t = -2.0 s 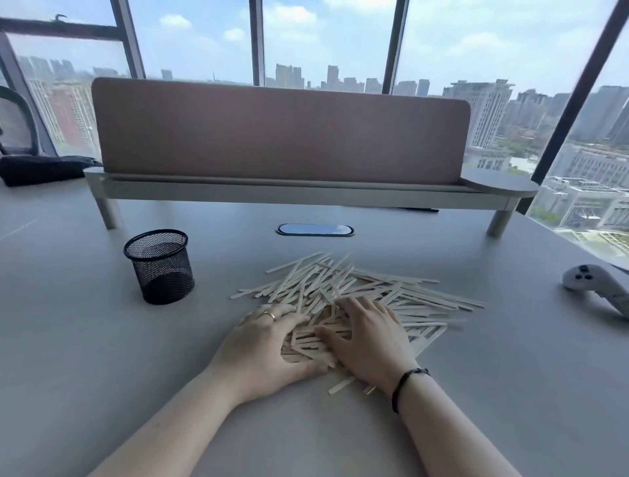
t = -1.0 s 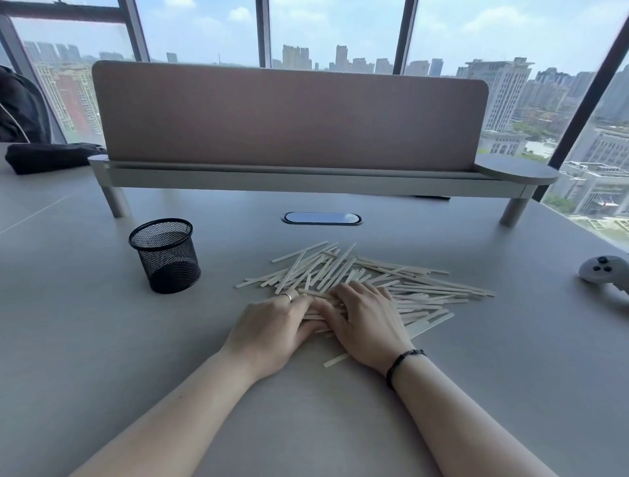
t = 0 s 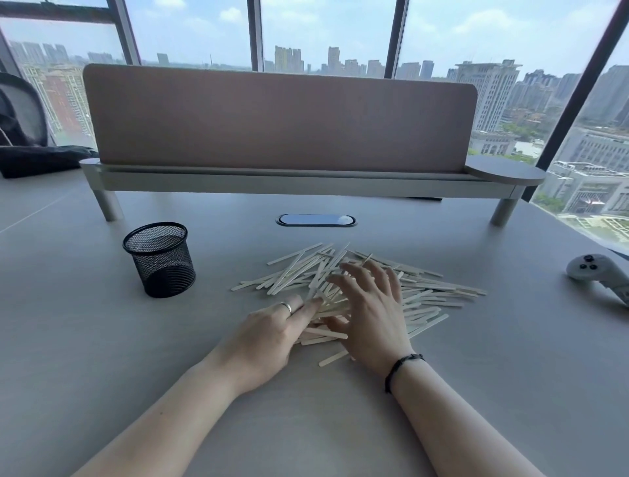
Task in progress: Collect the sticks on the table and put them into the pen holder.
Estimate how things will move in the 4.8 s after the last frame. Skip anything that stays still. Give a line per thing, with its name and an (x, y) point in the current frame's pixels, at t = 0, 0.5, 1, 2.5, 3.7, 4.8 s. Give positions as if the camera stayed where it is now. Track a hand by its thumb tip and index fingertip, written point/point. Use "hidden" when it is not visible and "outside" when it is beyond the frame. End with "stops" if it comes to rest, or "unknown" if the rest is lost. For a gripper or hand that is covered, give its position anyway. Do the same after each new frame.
bunch of wooden sticks: (314, 317) (288, 304) (258, 283) (214, 263) (268, 287) (281, 288)
bunch of wooden sticks: hidden hidden (366, 304) (361, 303) (326, 258) (308, 256)
left hand: (282, 328)/(322, 298) (273, 311)/(282, 301) (271, 275)/(248, 306) (252, 242)/(237, 285) (308, 293)/(296, 309) (316, 301)/(307, 306)
right hand: (328, 322)/(330, 283) (326, 311)/(338, 295) (330, 300)/(331, 303) (298, 314)/(335, 313) (293, 207)/(334, 244) (338, 176)/(290, 226)

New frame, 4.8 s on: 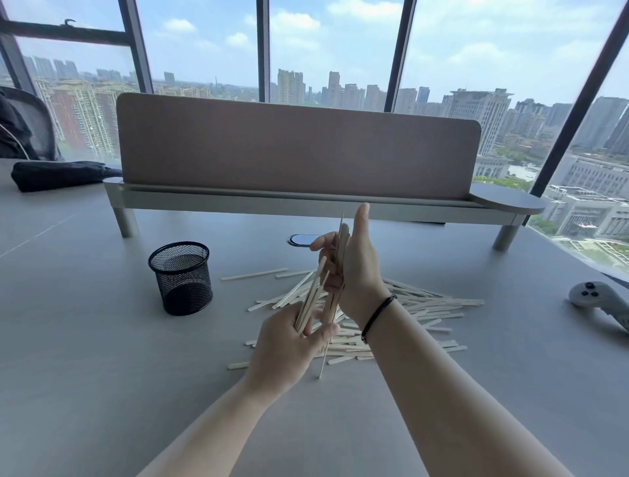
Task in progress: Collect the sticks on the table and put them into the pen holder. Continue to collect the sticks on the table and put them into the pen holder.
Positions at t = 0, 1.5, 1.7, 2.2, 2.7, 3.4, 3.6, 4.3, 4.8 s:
bunch of wooden sticks: (307, 310) (264, 309) (258, 308) (250, 300) (152, 213) (182, 261) stops
bunch of wooden sticks: (335, 280) (320, 311) (318, 305) (310, 297) (214, 216) (196, 260) stops
left hand: (336, 323)/(329, 328) (291, 286)/(266, 330) (283, 284)/(260, 324) (272, 282)/(257, 324) (148, 170)/(155, 205) (171, 202)/(175, 203) (260, 250)/(257, 249) (341, 343)/(325, 312) (329, 332)/(315, 310)
right hand: (361, 205)/(314, 251) (316, 252)/(318, 292) (302, 253)/(305, 291) (289, 264)/(298, 299) (221, 169)/(220, 209) (206, 208)/(205, 213) (255, 244)/(253, 243) (387, 294)/(399, 287) (384, 297)/(400, 295)

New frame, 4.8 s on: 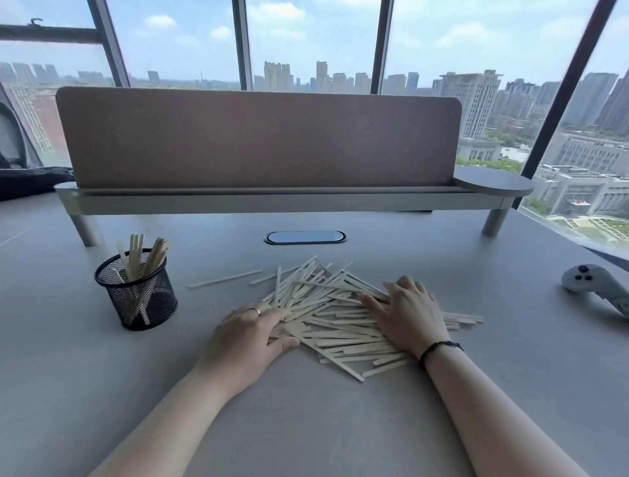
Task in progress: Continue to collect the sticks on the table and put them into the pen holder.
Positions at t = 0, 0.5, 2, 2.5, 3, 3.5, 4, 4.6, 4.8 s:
bunch of wooden sticks: (270, 320) (266, 322) (251, 304) (204, 288) (236, 303) (218, 302) (251, 308) (226, 307) (231, 317)
bunch of wooden sticks: (403, 315) (396, 316) (398, 320) (395, 319) (393, 320) (393, 321) (371, 313) (327, 315) (332, 316)
left hand: (301, 340)/(287, 315) (296, 334)/(293, 309) (253, 292)/(246, 310) (223, 263)/(207, 312) (255, 284)/(222, 327) (245, 290)/(222, 330) (271, 298)/(258, 342) (235, 296)/(250, 304) (240, 295)/(249, 298)
right hand: (363, 295)/(382, 291) (347, 303)/(366, 304) (355, 300)/(379, 312) (353, 298)/(380, 313) (353, 296)/(384, 317) (351, 296)/(389, 314) (319, 306)/(371, 314) (289, 320)/(344, 321) (282, 330)/(337, 325)

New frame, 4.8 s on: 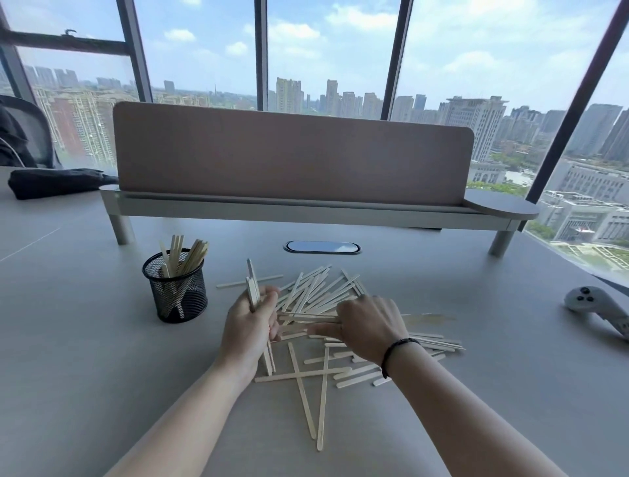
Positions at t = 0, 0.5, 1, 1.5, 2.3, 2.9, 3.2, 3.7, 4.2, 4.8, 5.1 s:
bunch of wooden sticks: (259, 315) (241, 314) (250, 315) (253, 315) (247, 313) (241, 306) (157, 222) (165, 264) (165, 264) hidden hidden
bunch of wooden sticks: (354, 319) (336, 284) (321, 250) (310, 267) (308, 294) (307, 302) (247, 248) (176, 249) (182, 264) hidden hidden
left hand: (271, 294)/(279, 298) (252, 261)/(245, 319) (274, 277)/(255, 323) (282, 285)/(253, 320) (269, 275)/(248, 316) (261, 270)/(239, 307) (166, 175)/(154, 223) (154, 200)/(152, 205) (239, 263)/(241, 246) (341, 377)/(324, 319) (331, 353)/(325, 321)
right hand: (309, 328)/(357, 327) (318, 277)/(347, 292) (292, 241)/(318, 270) (290, 244)/(293, 272) (282, 244)/(294, 275) (281, 252)/(299, 292) (231, 191)/(254, 223) (159, 166)/(159, 189) (236, 235)/(237, 248) (361, 323)/(371, 310) (366, 321)/(381, 306)

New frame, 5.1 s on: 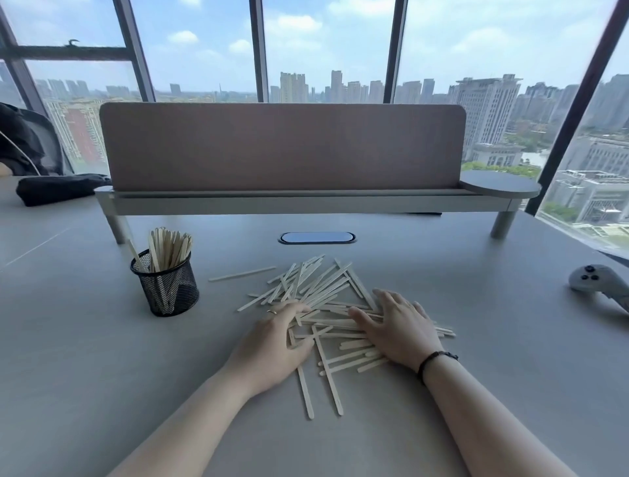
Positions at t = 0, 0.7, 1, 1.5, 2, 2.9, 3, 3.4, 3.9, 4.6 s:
bunch of wooden sticks: (295, 344) (268, 333) (244, 329) (250, 331) (251, 333) (244, 331) (244, 325) (246, 304) (187, 283) (207, 289)
bunch of wooden sticks: hidden (380, 326) (372, 329) (366, 330) (367, 331) (356, 314) (357, 315) (359, 316) (318, 243) (268, 306)
left hand: (317, 341)/(311, 309) (275, 334)/(286, 306) (269, 322)/(267, 322) (269, 324)/(274, 322) (259, 331)/(273, 328) (275, 313)/(266, 319) (273, 309)/(262, 318) (256, 292)/(263, 299) (202, 247)/(191, 286) (226, 257)/(222, 272)
right hand: (353, 308)/(371, 293) (339, 315)/(361, 290) (342, 362)/(364, 302) (326, 349)/(345, 310) (322, 328)/(360, 331) (330, 321)/(369, 316) (326, 325)/(369, 317) (325, 319)/(365, 317) (291, 226)/(327, 259) (246, 261)/(271, 297)

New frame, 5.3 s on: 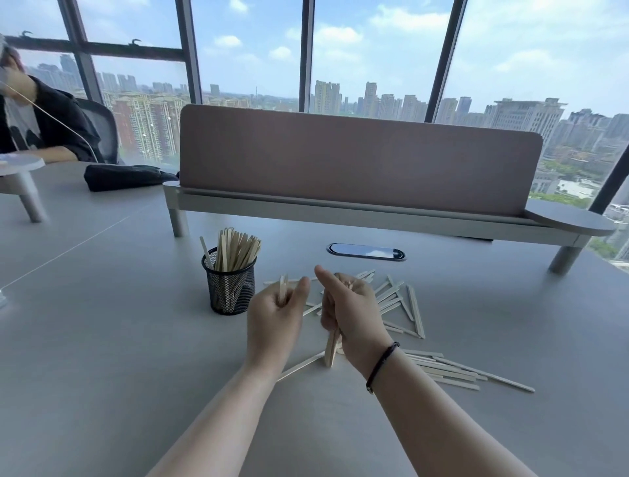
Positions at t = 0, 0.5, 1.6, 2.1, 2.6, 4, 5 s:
bunch of wooden sticks: (282, 300) (231, 251) (214, 253) hidden hidden hidden hidden
bunch of wooden sticks: (337, 325) (270, 245) (231, 253) hidden hidden hidden hidden
bunch of wooden sticks: (385, 300) (385, 300) (385, 300) (385, 300) (391, 323) (378, 348) (370, 338)
left hand: (307, 276)/(287, 315) (240, 212)/(226, 250) (290, 256)/(292, 244) (348, 288)/(308, 267) (405, 305)/(373, 271) (324, 366)/(325, 307) (368, 341)/(349, 298)
right hand: (316, 270)/(343, 301) (275, 176)/(295, 215) (292, 255)/(286, 239) (405, 311)/(415, 302) (401, 303)/(399, 308) (363, 364)/(374, 309) (370, 317)/(396, 337)

